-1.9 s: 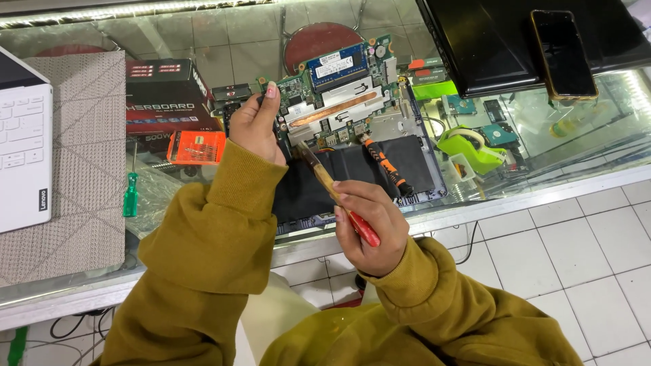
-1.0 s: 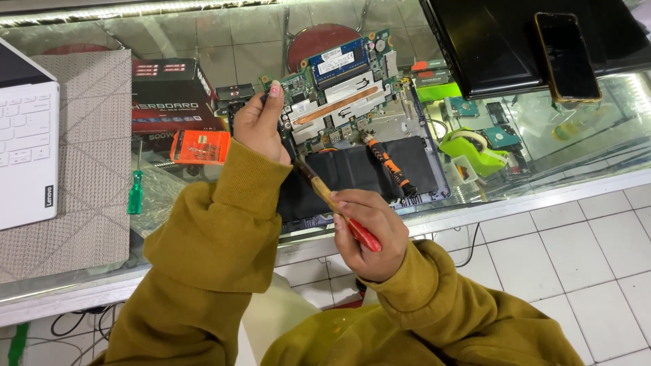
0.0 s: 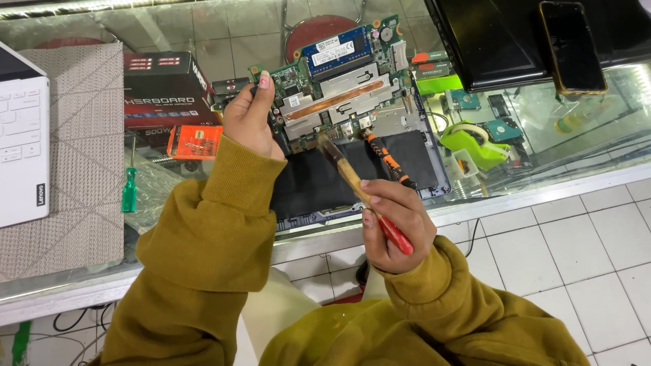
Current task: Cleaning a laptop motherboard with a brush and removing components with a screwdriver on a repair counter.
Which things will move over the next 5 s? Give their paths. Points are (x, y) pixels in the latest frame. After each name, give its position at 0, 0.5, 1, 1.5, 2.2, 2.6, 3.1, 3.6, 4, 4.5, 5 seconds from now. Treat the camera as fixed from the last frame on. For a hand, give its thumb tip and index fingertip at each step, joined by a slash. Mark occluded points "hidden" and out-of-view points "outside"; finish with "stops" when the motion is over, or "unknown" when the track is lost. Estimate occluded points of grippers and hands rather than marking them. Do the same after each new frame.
green laptop motherboard: (333, 90) (332, 92) (329, 89) (323, 96) (328, 88) (327, 89) (329, 88) (326, 85) (327, 87) (323, 86) (317, 80)
wooden brush with red handle tip: (364, 193) (359, 198) (391, 198) (403, 191) (380, 181) (374, 192) (370, 194) (367, 189) (364, 181) (378, 177) (380, 191)
left hand: (268, 71)/(270, 105) (269, 73)/(271, 104) (263, 74)/(265, 74) (259, 72)/(259, 115) (269, 75)/(274, 75) (267, 78)/(270, 88) (270, 77)/(273, 89) (266, 78)/(267, 92) (270, 80)/(265, 103) (264, 78)/(269, 75) (255, 73)/(259, 74)
right hand: (369, 209)/(370, 200) (360, 209)/(360, 202) (402, 217)/(406, 209) (418, 210)/(430, 200) (386, 203)/(393, 191) (382, 208)/(385, 200) (378, 208)/(380, 200) (372, 205)/(376, 196) (369, 199)/(373, 192) (383, 200)/(389, 188) (386, 204)/(390, 198)

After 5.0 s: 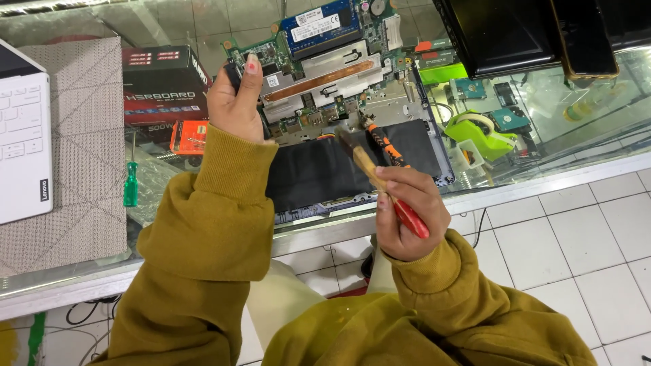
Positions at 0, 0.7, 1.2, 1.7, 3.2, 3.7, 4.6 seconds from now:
green laptop motherboard: (316, 69) (320, 73) (319, 73) (320, 72) (308, 82) stops
wooden brush with red handle tip: (380, 181) (379, 165) (404, 172) (414, 179) (456, 137) (409, 142) (405, 147)
left hand: (253, 63)/(257, 64) (258, 64)/(263, 69) (257, 63)/(261, 70) (254, 62)/(258, 71) (253, 64)/(246, 74) (250, 66)/(245, 74) (249, 73)/(240, 77)
right hand: (386, 194)/(390, 188) (382, 191)/(388, 177) (410, 191)/(417, 180) (421, 198)/(427, 188) (466, 152)/(483, 145) (403, 150)/(419, 150) (395, 158)/(412, 157)

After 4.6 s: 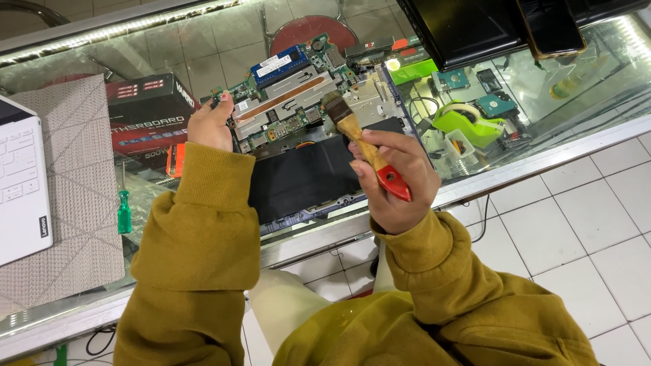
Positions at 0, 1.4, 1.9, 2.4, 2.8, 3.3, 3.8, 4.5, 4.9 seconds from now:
green laptop motherboard: (282, 91) (278, 91) (282, 88) (288, 97) (285, 97) (277, 97) (280, 106) stops
wooden brush with red handle tip: (365, 146) (390, 143) (383, 143) (397, 134) (425, 124) (434, 138) (390, 149) (426, 143) (432, 129)
left hand: (225, 93)/(219, 98) (214, 81)/(219, 81) (211, 80)/(212, 74) (209, 82)/(212, 75) (210, 85)/(213, 76) (204, 81)/(206, 71) (208, 85)/(209, 74) stops
right hand: (357, 158)/(374, 155) (390, 148)/(395, 145) (386, 149)/(389, 147) (401, 141)/(411, 134) (436, 129)/(448, 125) (451, 146)/(467, 141) (387, 162)/(388, 160) (434, 147)/(444, 139) (438, 132)/(451, 128)

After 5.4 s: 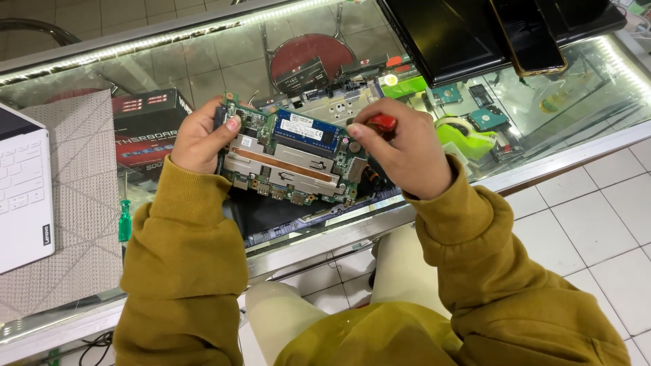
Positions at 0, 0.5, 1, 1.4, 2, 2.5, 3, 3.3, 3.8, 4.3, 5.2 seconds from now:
green laptop motherboard: (292, 155) (271, 95) (262, 77) (239, 91) (243, 95) (240, 97) (238, 96) (229, 97) (237, 92) (241, 93) (262, 98)
wooden brush with red handle tip: (382, 124) (383, 98) (367, 106) (351, 165) (327, 178) (323, 183) (325, 193) (297, 197) (295, 192) (310, 177) (306, 176)
left hand: (241, 117)/(247, 106) (147, 122)/(196, 100) (235, 113)/(241, 114) (204, 89)/(198, 96) (210, 105)/(217, 101) (212, 100)/(223, 103) (209, 100)/(194, 105) (198, 103)/(185, 112) (210, 111)/(209, 102) (216, 98)/(228, 96) (234, 103)/(242, 93)
right hand: (355, 125)/(356, 121) (347, 91)/(348, 109) (337, 90)/(330, 108) (367, 168)/(370, 161) (329, 177)/(331, 173) (323, 180)/(327, 179) (334, 196)/(337, 191) (295, 202)/(297, 197) (296, 198)/(297, 192) (315, 190)/(327, 174) (311, 191)/(312, 179)

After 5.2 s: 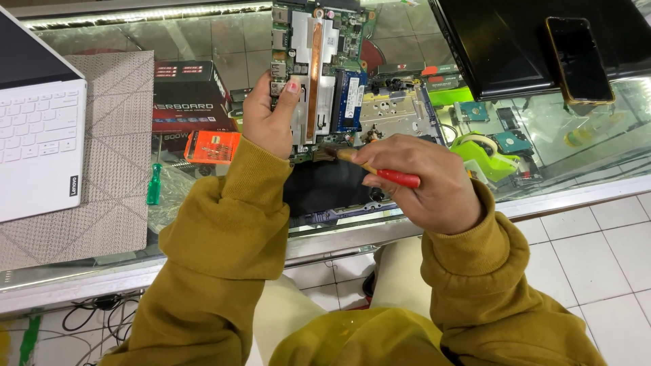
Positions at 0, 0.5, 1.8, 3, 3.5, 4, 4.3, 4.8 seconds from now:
wooden brush with red handle tip: (366, 164) (366, 167) (356, 174) (405, 143) (383, 128) (391, 128) (381, 145) (406, 116)
left hand: (293, 81)/(299, 72) (297, 81)/(302, 70) (288, 77)/(292, 69) (281, 86)/(282, 75) (286, 83)/(290, 73) (294, 86)/(298, 76) (289, 83)/(293, 74) (287, 85)/(292, 73)
right hand: (367, 180)/(374, 167) (368, 183)/(376, 175) (351, 190)/(362, 191) (416, 144)/(432, 139) (392, 120)/(402, 115) (399, 121)/(412, 118) (384, 136)/(398, 136) (405, 121)/(417, 120)

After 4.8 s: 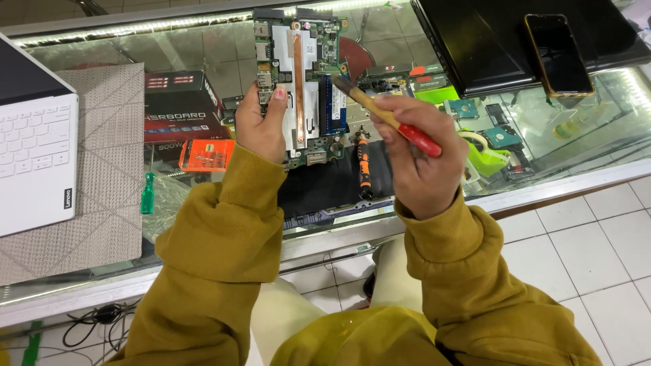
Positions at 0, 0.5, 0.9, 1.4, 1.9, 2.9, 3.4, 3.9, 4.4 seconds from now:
green laptop motherboard: (301, 87) (301, 91) (299, 90) (289, 88) (298, 106) (297, 103) (297, 98) (301, 99) (292, 90)
wooden brush with red handle tip: (386, 116) (363, 168) (378, 170) (444, 149) (394, 185) (427, 158) (418, 180) (420, 170) (408, 180)
left hand: (274, 91)/(279, 80) (275, 88)/(284, 87) (273, 90)/(279, 85) (260, 81)/(268, 81) (276, 92)/(277, 93) (272, 91)/(273, 85) (273, 90)/(272, 82) (278, 92)/(277, 82) (265, 85)/(262, 80)
right hand: (385, 121)/(396, 119) (357, 181)/(358, 178) (373, 184)/(374, 181) (464, 160)/(467, 148) (396, 210)/(401, 202) (459, 157)/(465, 149) (440, 174)/(452, 175) (443, 171)/(453, 171) (424, 176)/(435, 179)

